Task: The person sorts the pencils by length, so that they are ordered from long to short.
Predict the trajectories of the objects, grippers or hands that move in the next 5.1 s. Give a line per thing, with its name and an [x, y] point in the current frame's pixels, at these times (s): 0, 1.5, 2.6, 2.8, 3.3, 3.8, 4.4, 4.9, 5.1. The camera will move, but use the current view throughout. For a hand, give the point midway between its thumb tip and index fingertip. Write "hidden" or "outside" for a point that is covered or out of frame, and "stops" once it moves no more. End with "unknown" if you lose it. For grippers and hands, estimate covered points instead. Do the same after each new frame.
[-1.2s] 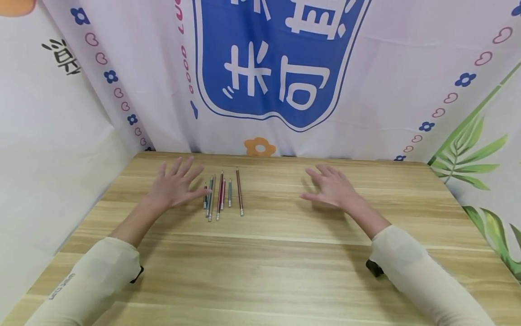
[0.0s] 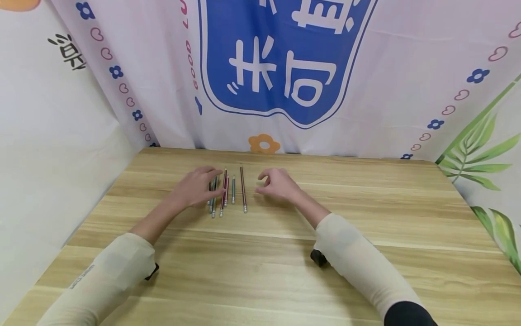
long red striped pencil: [243, 188] [248, 187] [264, 183] [272, 183] [290, 183] [305, 184] [324, 188] stops
right hand: [250, 185] [241, 192] [255, 183] [263, 183] [281, 182] [296, 182] [315, 187] stops

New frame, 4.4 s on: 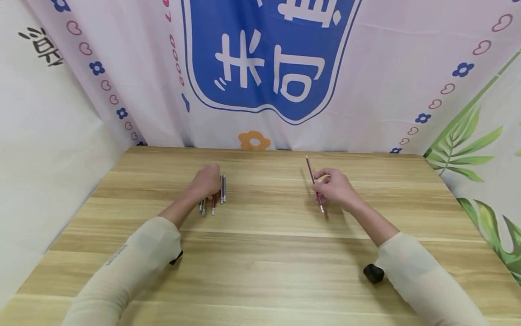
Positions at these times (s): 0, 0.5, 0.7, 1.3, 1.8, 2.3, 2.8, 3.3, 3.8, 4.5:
long red striped pencil: [315, 185] [318, 185] [318, 185] [318, 183] [323, 184] [333, 187] [344, 190] [352, 194] [363, 196] [378, 196]
long red striped pencil: [215, 191] [215, 191] [215, 189] [213, 190] [212, 186] [224, 178] [237, 174] [245, 174] [255, 177] [266, 180]
left hand: [210, 183] [210, 182] [208, 184] [209, 187] [208, 184] [219, 176] [231, 173] [240, 173] [249, 174] [260, 177]
right hand: [305, 184] [310, 185] [309, 184] [309, 184] [314, 184] [323, 186] [334, 189] [342, 192] [353, 194] [369, 195]

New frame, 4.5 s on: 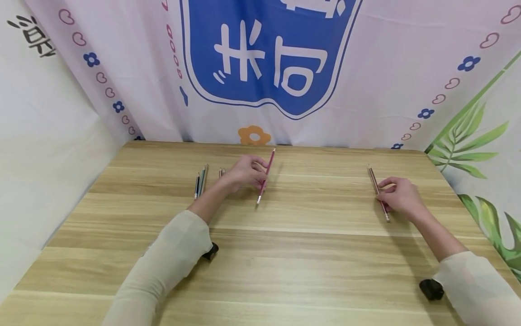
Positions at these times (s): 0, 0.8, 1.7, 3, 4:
long red striped pencil: [266, 177] [272, 178] [286, 180] [309, 188] [330, 191]
left hand: [260, 173] [267, 175] [280, 178] [302, 185] [324, 189]

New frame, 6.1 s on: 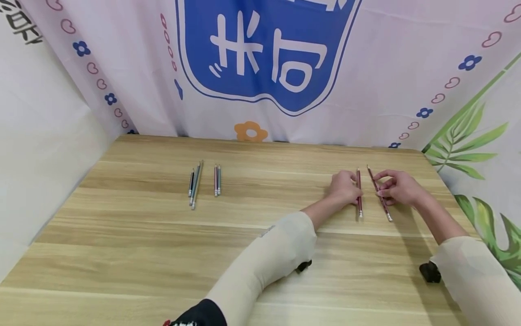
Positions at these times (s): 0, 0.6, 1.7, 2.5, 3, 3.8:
left hand: [352, 189] [352, 190] [356, 187] [360, 189] [354, 190] [327, 184]

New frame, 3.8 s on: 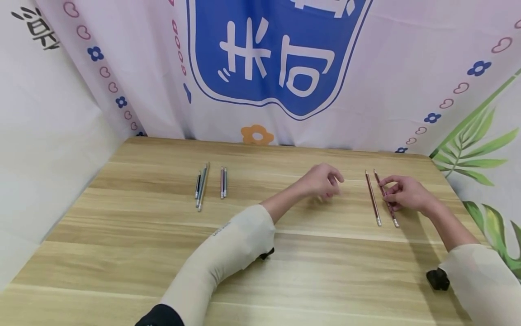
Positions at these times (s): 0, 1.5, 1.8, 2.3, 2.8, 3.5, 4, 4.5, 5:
left hand: [333, 188] [267, 177] [255, 176] [238, 174] [226, 172] [205, 165] [194, 169] [190, 172] [189, 171]
right hand: [374, 192] [358, 181] [351, 183] [336, 186] [316, 186] [296, 187] [278, 187] [252, 186] [229, 182]

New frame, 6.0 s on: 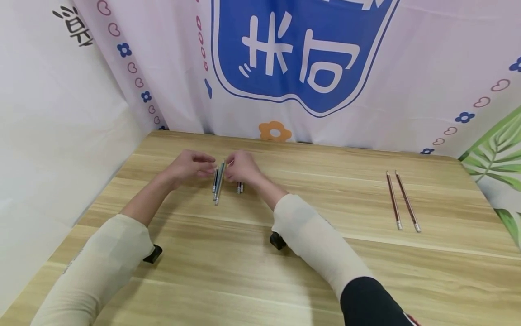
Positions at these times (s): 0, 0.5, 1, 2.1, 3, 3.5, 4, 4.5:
long yellow pencil: [221, 182] [219, 182] [221, 180] [227, 176] [239, 173] [254, 171] [264, 171] [275, 173]
left hand: [207, 163] [205, 163] [206, 163] [209, 162] [220, 159] [222, 162] [215, 165] [215, 168]
right hand: [220, 168] [216, 173] [215, 175] [216, 169] [232, 164] [246, 163] [255, 163] [267, 165]

